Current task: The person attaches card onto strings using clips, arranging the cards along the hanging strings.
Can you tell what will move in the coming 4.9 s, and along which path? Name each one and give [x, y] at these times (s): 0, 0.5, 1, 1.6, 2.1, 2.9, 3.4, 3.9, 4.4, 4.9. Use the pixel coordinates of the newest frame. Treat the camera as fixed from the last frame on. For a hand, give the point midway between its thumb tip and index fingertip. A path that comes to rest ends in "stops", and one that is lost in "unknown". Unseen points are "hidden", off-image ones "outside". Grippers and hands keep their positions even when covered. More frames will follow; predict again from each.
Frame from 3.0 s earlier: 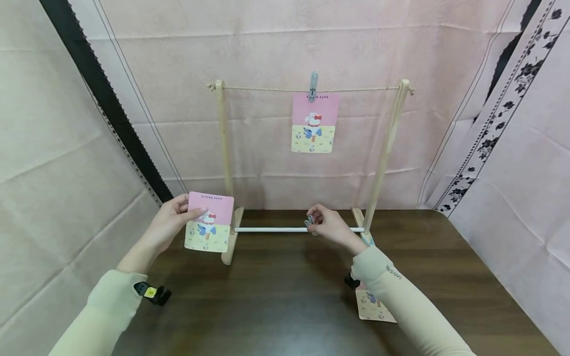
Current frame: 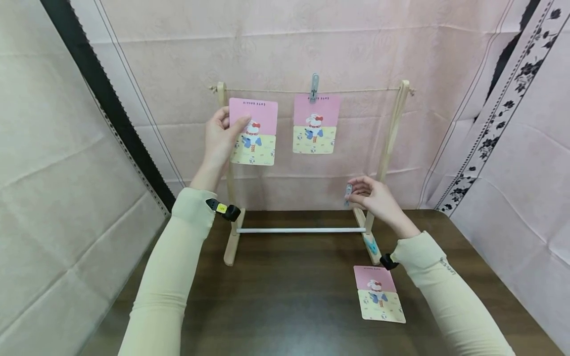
gray-blue clip: [348, 195] [346, 189] [347, 180] [352, 165] [359, 143] [343, 94] [325, 75] [293, 72] [273, 72] [266, 77]
right hand: [345, 190] [342, 184] [344, 175] [349, 159] [354, 136] [341, 85] [323, 66] [289, 61] [269, 63] [261, 68]

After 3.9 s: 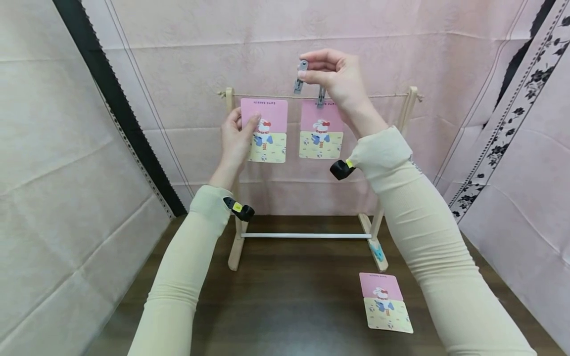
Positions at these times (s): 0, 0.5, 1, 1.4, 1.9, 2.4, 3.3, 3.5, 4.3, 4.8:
gray-blue clip: [301, 77] [281, 78] [274, 82] [267, 86] [266, 89] [262, 92] stops
left hand: [255, 111] [254, 111] [255, 112] [255, 111] [256, 112] [255, 111] [255, 110] [255, 111] [256, 118] [258, 131]
right hand: [298, 66] [278, 69] [270, 74] [263, 75] [262, 78] [258, 81] [257, 84] [257, 84] [262, 81] [272, 83]

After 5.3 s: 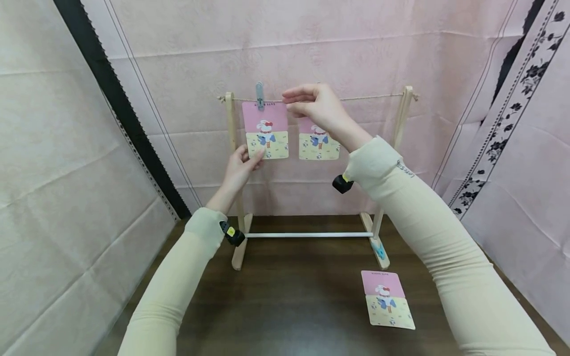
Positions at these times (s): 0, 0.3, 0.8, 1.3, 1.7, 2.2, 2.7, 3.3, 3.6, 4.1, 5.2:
left hand: [260, 147] [261, 157] [272, 177] [293, 195] [302, 203] [316, 211] [334, 224] [353, 250] [357, 257] [363, 267] [372, 279]
right hand: [284, 101] [294, 112] [327, 134] [363, 154] [388, 169] [405, 187] [412, 205] [406, 223] [399, 228] [393, 232] [377, 241]

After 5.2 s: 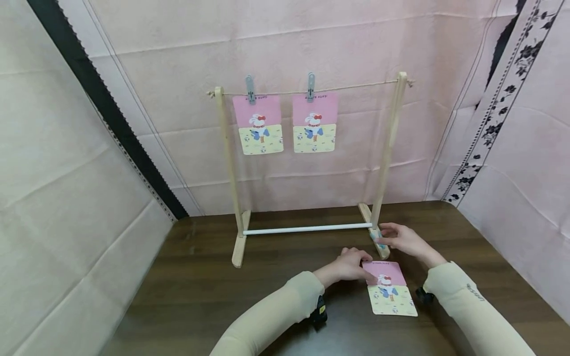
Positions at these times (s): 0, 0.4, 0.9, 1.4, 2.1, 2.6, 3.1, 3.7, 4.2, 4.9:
pink and yellow cartoon card: [388, 288] [389, 288] [389, 287] [389, 288] [385, 285] [379, 280] [373, 271] [370, 264] [368, 257] [364, 247]
turquoise clip: [380, 243] [379, 243] [379, 242] [379, 239] [383, 237] [390, 237] [397, 237] [399, 237] [400, 237] [403, 234]
left hand: [372, 271] [374, 274] [374, 272] [373, 273] [369, 269] [365, 263] [361, 254] [359, 246] [356, 239] [354, 230]
right hand: [376, 232] [374, 232] [373, 234] [374, 235] [379, 233] [386, 231] [391, 231] [393, 231] [395, 230] [399, 228]

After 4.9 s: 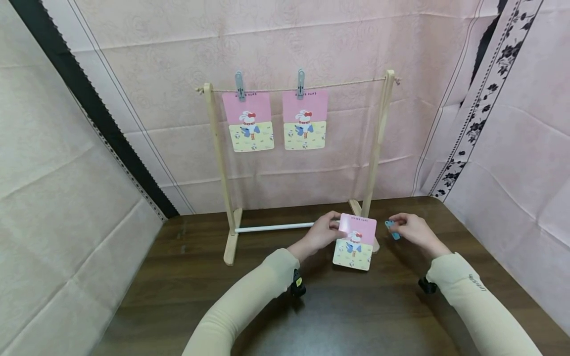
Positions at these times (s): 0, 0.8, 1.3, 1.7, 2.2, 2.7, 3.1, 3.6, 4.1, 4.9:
pink and yellow cartoon card: [354, 242] [355, 221] [356, 200] [355, 187] [354, 169] [354, 152] [353, 139] [353, 127] [355, 123] [358, 118]
turquoise clip: [392, 229] [396, 224] [403, 221] [403, 216] [405, 205] [409, 188] [409, 165] [412, 142] [416, 112] [402, 60]
left hand: [345, 226] [345, 208] [344, 188] [342, 176] [339, 157] [338, 141] [337, 127] [337, 116] [340, 112] [343, 108]
right hand: [388, 223] [392, 217] [397, 212] [398, 209] [401, 199] [404, 180] [405, 157] [408, 134] [412, 103] [403, 48]

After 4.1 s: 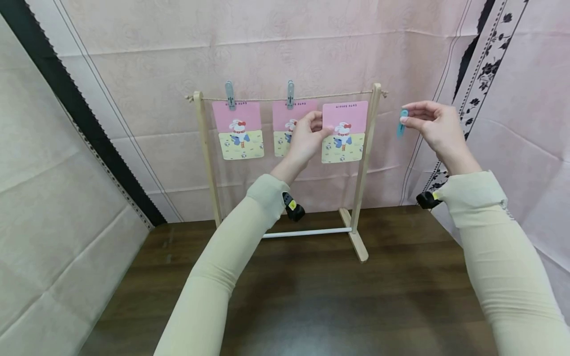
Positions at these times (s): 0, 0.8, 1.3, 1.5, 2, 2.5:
turquoise clip: [402, 123] [388, 74] [365, 73] [364, 77] [364, 83] [364, 84]
right hand: [398, 114] [389, 62] [366, 64] [363, 68] [361, 74] [359, 75]

